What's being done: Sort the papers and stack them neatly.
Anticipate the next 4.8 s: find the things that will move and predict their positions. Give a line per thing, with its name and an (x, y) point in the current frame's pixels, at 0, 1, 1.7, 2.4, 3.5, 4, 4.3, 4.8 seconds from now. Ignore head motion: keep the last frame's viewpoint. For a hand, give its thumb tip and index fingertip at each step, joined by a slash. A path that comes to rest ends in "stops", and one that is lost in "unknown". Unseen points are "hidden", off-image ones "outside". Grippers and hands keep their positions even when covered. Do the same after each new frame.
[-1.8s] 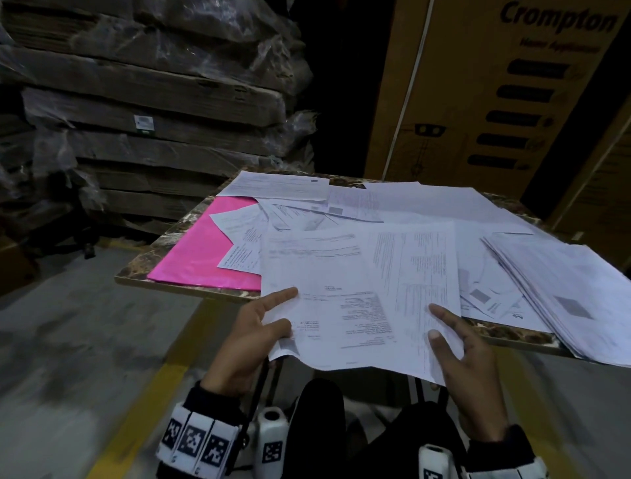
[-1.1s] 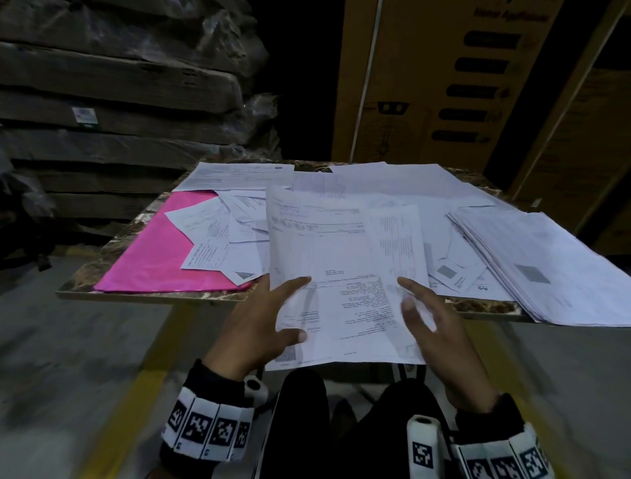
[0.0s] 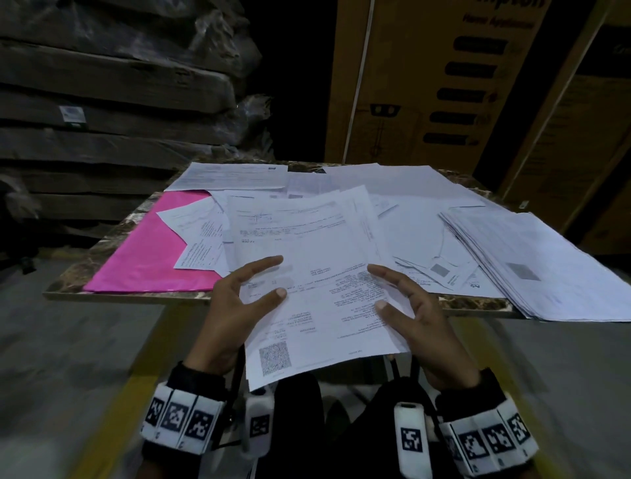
bunch of printed invoices with QR code: (311, 281) (370, 170) (361, 179) (334, 284) (352, 253) (376, 204) (374, 211) (385, 222)
left hand: (286, 292)/(281, 259) (335, 230)/(340, 199) (335, 259)/(340, 239) (291, 242)/(284, 236) (280, 262)/(276, 235) (317, 252)/(313, 211) (321, 257)/(316, 226) (312, 248)/(311, 220)
right hand: (377, 303)/(369, 270) (405, 238)/(388, 220) (401, 260)/(383, 242) (414, 276)/(382, 278) (456, 263)/(453, 255) (440, 254)/(429, 247) (432, 270)/(416, 256) (461, 245)/(455, 219)

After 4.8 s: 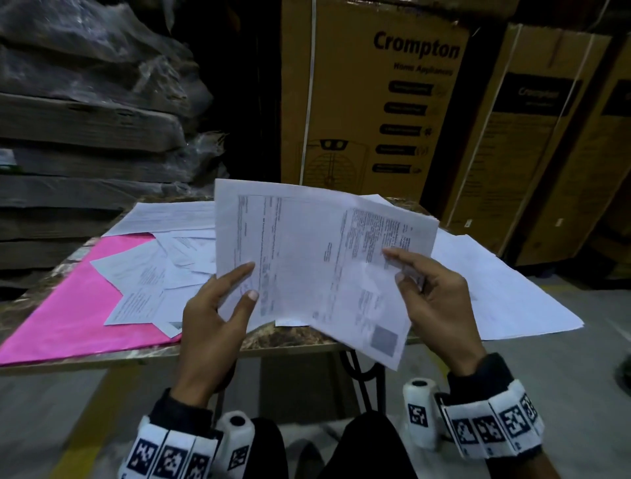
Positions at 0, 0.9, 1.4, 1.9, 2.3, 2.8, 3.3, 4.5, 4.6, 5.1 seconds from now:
bunch of printed invoices with QR code: (320, 262) (394, 274) (445, 266) (463, 273) (464, 286) (465, 286) (477, 279) stops
printed form with bold heading: hidden (193, 301) (193, 301) (193, 301) (193, 301) (193, 301) (193, 301) (203, 309) (203, 315) (210, 346)
left hand: (253, 292)/(250, 263) (393, 345)/(397, 328) (448, 303)/(452, 294) (472, 291)/(456, 273) (479, 306)/(451, 291) (484, 311)/(464, 298) (396, 331)/(391, 322) (246, 362)/(245, 333) (245, 366)/(248, 334) (244, 403)/(255, 386)
right hand: (396, 277)/(387, 254) (455, 340)/(470, 313) (532, 318)/(543, 292) (543, 312)/(550, 290) (545, 314)/(556, 292) (552, 319)/(562, 298) (485, 348)/(488, 322) (305, 343)/(297, 326) (309, 347)/(301, 332) (298, 352)/(295, 324)

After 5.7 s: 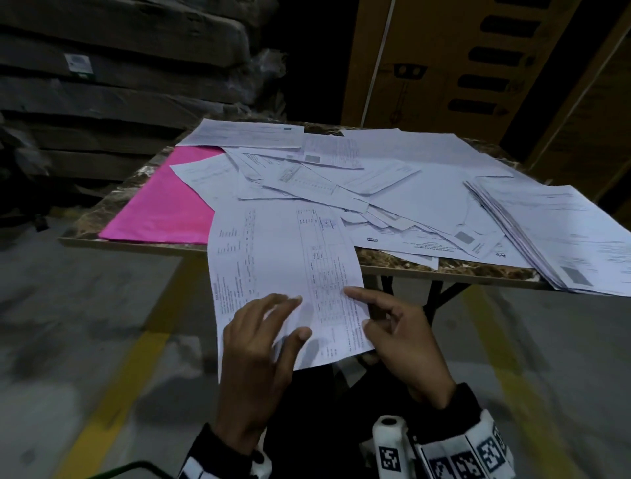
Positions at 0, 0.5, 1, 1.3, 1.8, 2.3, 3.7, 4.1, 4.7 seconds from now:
printed form with bold heading: (286, 281) (330, 302) (351, 307) (335, 270) (297, 230) (303, 236) (303, 312) (294, 321) (308, 331)
invoice sheet with blue stamp: (375, 178) (375, 178) (375, 178) (375, 178) (375, 178) (359, 180) (323, 224) (325, 235) (335, 241)
left hand: (305, 324)/(298, 304) (304, 334)/(297, 302) (330, 340)/(318, 289) (320, 295)/(307, 250) (278, 236)/(262, 207) (277, 234)/(260, 208) (282, 219)/(273, 194) (287, 254)/(297, 226) (298, 261)/(309, 235)
right hand: (363, 321)/(345, 293) (402, 331)/(403, 319) (444, 325)/(441, 298) (425, 279)/(421, 258) (401, 193)/(395, 185) (373, 212)/(371, 207) (350, 295)/(329, 284) (352, 292)/(339, 280) (439, 239)/(432, 230)

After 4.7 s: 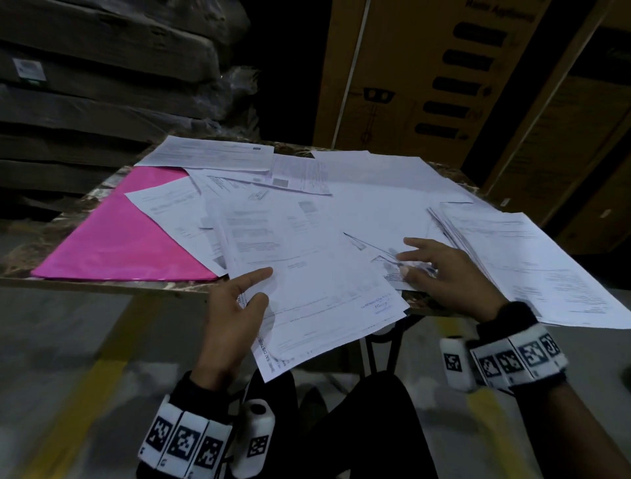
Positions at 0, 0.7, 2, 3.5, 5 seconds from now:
printed form with bold heading: (274, 362) (274, 370) (256, 361) (286, 390) hidden
invoice sheet with blue stamp: (301, 272) (302, 263) (295, 305) hidden hidden
invoice sheet with round purple seal: (385, 229) (387, 232) (338, 181) (337, 262) (363, 195)
left hand: (260, 297)/(272, 269) (264, 298)/(273, 272) (259, 284)/(255, 253) (297, 282)/(298, 248) (329, 237)/(337, 217)
right hand: (403, 272)/(396, 261) (422, 249)/(414, 239) (492, 149)/(506, 89) (403, 270)/(399, 247) (449, 254)/(423, 235)

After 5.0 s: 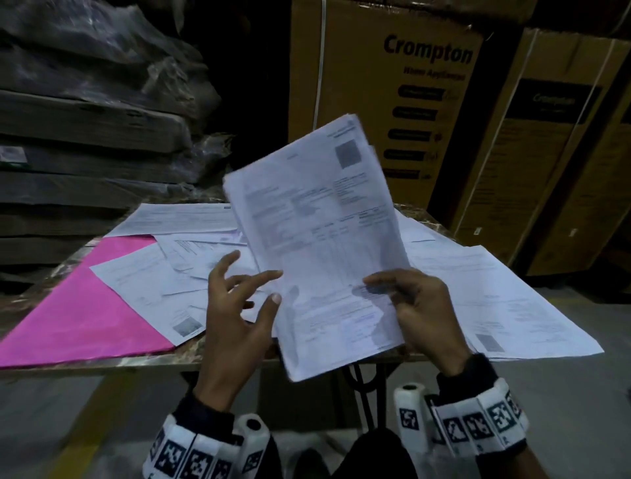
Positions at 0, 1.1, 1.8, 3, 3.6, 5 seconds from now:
invoice sheet with round purple seal: (320, 247) (300, 321) (334, 271) (387, 327) (480, 318) (482, 301)
left hand: (278, 297)/(282, 277) (219, 324)/(218, 309) (272, 310)/(279, 300) (377, 394)/(380, 356) (451, 349)/(447, 314) (473, 319)/(448, 293)
right hand: (399, 300)/(368, 285) (419, 336)/(410, 327) (403, 325)/(385, 316) (439, 429)/(451, 387) (540, 399)/(557, 363) (551, 346)/(565, 320)

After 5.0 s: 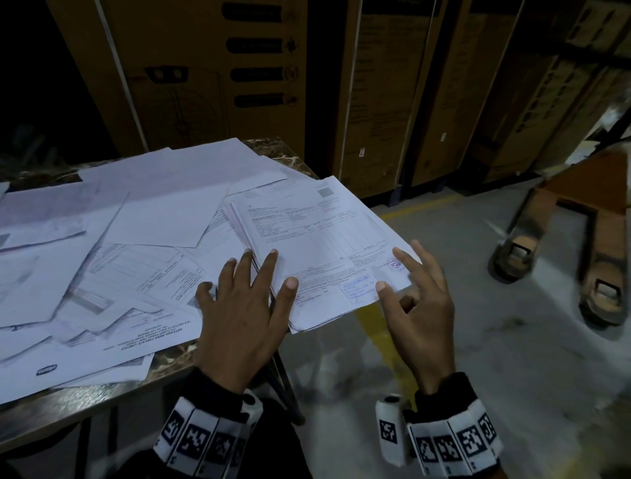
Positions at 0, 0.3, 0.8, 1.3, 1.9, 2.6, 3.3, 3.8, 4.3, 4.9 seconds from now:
white sheet with small printed table: (39, 272) (39, 272) (39, 272) (39, 272) (30, 280) (53, 303) (86, 364) (69, 366) (72, 362) (83, 327)
left hand: (291, 283)/(275, 251) (255, 275)/(261, 255) (2, 417)/(19, 377) outside outside outside outside outside outside outside
right hand: (382, 285)/(392, 253) (351, 307)/(355, 274) (142, 393)/(127, 353) outside/(9, 316) (23, 359)/(32, 322) (52, 343)/(49, 322) outside/(39, 428) outside/(28, 466) outside/(43, 417) (137, 334)/(131, 320)

